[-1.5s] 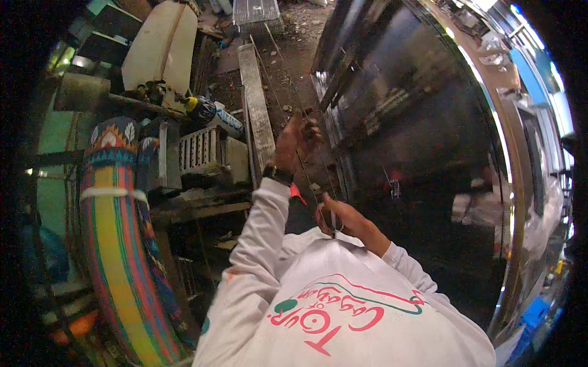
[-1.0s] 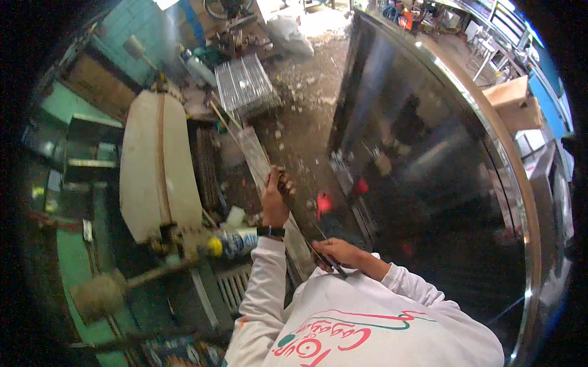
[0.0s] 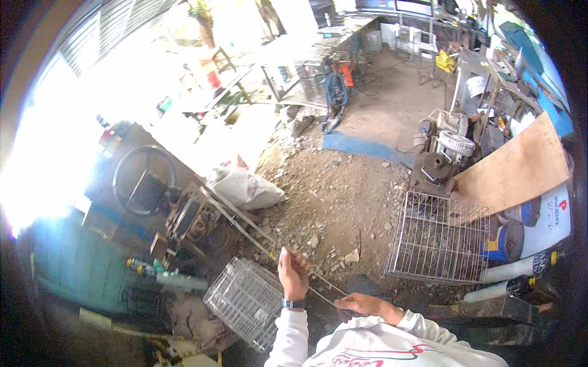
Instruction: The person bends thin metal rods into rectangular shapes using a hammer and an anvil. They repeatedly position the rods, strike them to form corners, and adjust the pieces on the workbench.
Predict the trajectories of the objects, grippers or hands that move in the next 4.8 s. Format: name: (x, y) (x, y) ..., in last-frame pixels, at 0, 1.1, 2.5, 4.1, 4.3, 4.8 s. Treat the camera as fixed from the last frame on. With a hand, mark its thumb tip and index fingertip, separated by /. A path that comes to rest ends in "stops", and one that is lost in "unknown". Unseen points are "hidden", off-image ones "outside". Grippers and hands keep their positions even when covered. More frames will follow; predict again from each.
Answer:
thin bent metal rod: (271, 250) (308, 58) (302, 63) stops
silver and black marker pen: hidden (331, 71) (330, 63) (323, 57) stops
left hand: (282, 249)/(292, 253) (303, 61)/(297, 64) (285, 65)/(286, 68) (274, 64)/(273, 66) stops
right hand: (334, 304)/(344, 318) (326, 71)/(328, 77) (328, 64)/(330, 62) (322, 60)/(324, 55) (323, 61)/(326, 57) (327, 59)/(328, 56)

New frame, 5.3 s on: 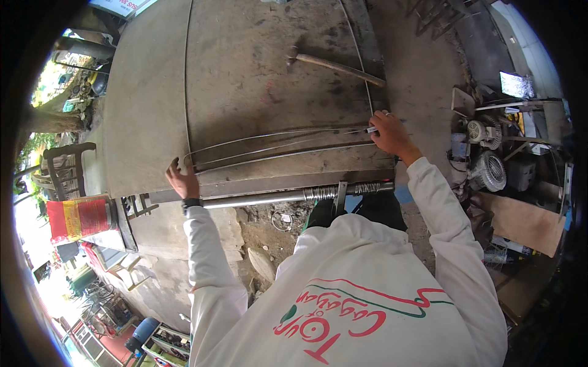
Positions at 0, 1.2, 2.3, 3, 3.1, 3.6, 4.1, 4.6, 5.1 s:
thin bent metal rod: (280, 144) (295, 144) (285, 150) stops
silver and black marker pen: (372, 129) (408, 226) (401, 207) (401, 203) (401, 202) (401, 205) (400, 204) (401, 202) (403, 148)
left hand: (187, 159)/(176, 158) (272, 150)/(267, 129) (271, 154)/(265, 133) (276, 150)/(269, 129) (275, 152)/(268, 131) (274, 151)/(268, 130) (274, 152)/(267, 131) (276, 151)/(268, 131) (260, 149)/(246, 131)
right hand: (373, 134)/(373, 126) (402, 224)/(401, 227) (397, 207)/(396, 207) (400, 204)/(398, 206) (400, 204)/(398, 206) (397, 206)/(396, 209) (396, 206)/(394, 208) (397, 204)/(397, 209) (397, 147)/(397, 147)

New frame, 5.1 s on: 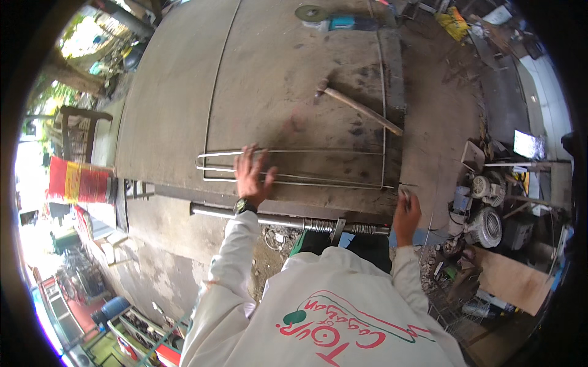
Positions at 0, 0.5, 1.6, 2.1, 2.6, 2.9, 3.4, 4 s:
thin bent metal rod: (294, 172) (266, 157) (528, 294) (518, 315) (541, 266) (550, 235) (558, 183) (549, 153)
silver and black marker pen: (406, 197) (327, 119) (341, 126) stops
left hand: (272, 169)/(263, 149) (195, 160)/(188, 163) (543, 303)/(530, 309) (532, 315)/(521, 313) (550, 259)/(545, 256) (564, 215)/(556, 212) (570, 171)/(563, 176) (560, 151)/(557, 158)
right hand: (401, 195)/(401, 195) (318, 138)/(315, 121) (541, 308)/(532, 309) (528, 319)/(519, 322) (554, 266)/(543, 269) (570, 219)/(559, 224) (570, 181)/(565, 187) (563, 151)/(561, 152)

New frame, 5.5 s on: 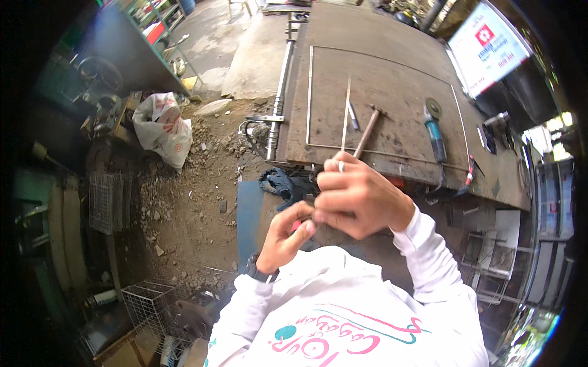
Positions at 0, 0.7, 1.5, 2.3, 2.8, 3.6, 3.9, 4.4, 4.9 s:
thin bent metal rod: (342, 151) (330, 225) (367, 241) (365, 255) (370, 252) (364, 239) (365, 248) (366, 259) (358, 242)
left hand: (315, 223)/(317, 219) (322, 233)/(323, 238) (362, 244)/(351, 261) (361, 261)/(357, 267) (363, 256)/(362, 263) (360, 239)/(356, 251) (362, 248)/(361, 257) (361, 258)/(355, 264) (351, 241)/(348, 254)
right hand: (321, 218)/(333, 212) (340, 220)/(346, 216) (375, 239)/(380, 244) (374, 249)/(377, 253) (379, 245)/(386, 244) (368, 239)/(377, 245) (368, 247)/(378, 253) (374, 258)/(383, 259) (365, 239)/(369, 251)

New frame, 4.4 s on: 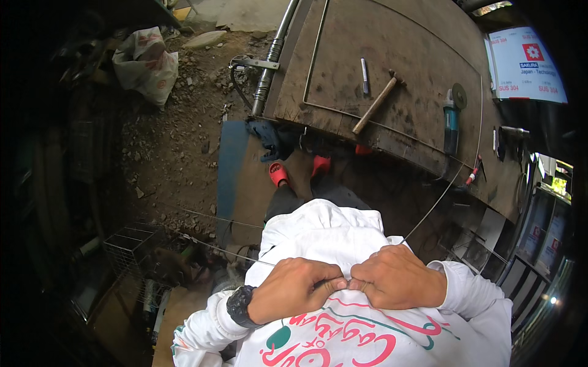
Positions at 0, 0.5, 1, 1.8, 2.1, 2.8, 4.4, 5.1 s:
thin bent metal rod: (348, 283) (344, 267) (336, 247) (338, 246) (337, 249) (340, 263) (269, 144) (147, 275)
wooden-handled hammer: (376, 104) (376, 104) (376, 104) (376, 104) (376, 104) (376, 104) (376, 104) (399, 80)
left hand: (344, 284)/(335, 284) (336, 268)/(331, 273) (327, 250)/(326, 261) (333, 249)/(328, 249) (332, 253)/(316, 258) (336, 270)/(331, 267) (252, 179)/(265, 175) (186, 306)/(188, 299)
right hand: (357, 285)/(366, 285) (352, 270)/(354, 277) (349, 251)/(350, 250) (345, 249)/(347, 249) (344, 252)/(343, 251) (350, 264)/(361, 265) (300, 106)/(290, 91) (388, 77)/(391, 81)

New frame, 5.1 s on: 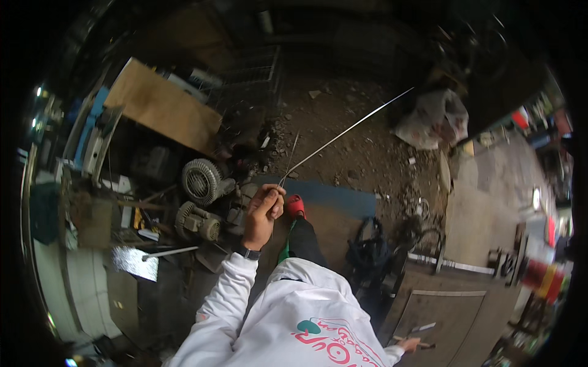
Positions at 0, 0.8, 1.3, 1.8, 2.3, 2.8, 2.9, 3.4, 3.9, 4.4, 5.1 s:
thin bent metal rod: (317, 151) (229, 97) (227, 114) (241, 118) (237, 122) (233, 118) (232, 118) (232, 126) (226, 125) (224, 122) (240, 121)
wooden-handled hammer: (415, 344) (339, 131) (312, 86) (295, 97) (284, 96) (248, 98) (248, 99) (238, 102) (231, 112) (234, 109) (240, 110)
left hand: (272, 191)/(280, 195) (218, 119)/(222, 119) (236, 117)/(237, 118) (248, 122)/(249, 123) (246, 127)/(246, 127) (238, 122)/(239, 122) (236, 122)/(237, 123) (236, 130)/(241, 135) (230, 128)/(236, 131) (230, 124)/(240, 124) (247, 126)/(254, 126)
right hand: (419, 337)/(414, 338) (350, 144)/(352, 148) (328, 94)/(329, 94) (310, 102)/(314, 101) (299, 100)/(304, 100) (267, 102)/(269, 102) (267, 102)/(270, 103) (255, 105)/(258, 106) (243, 115)/(248, 114) (248, 110)/(253, 112) (256, 110)/(260, 110)

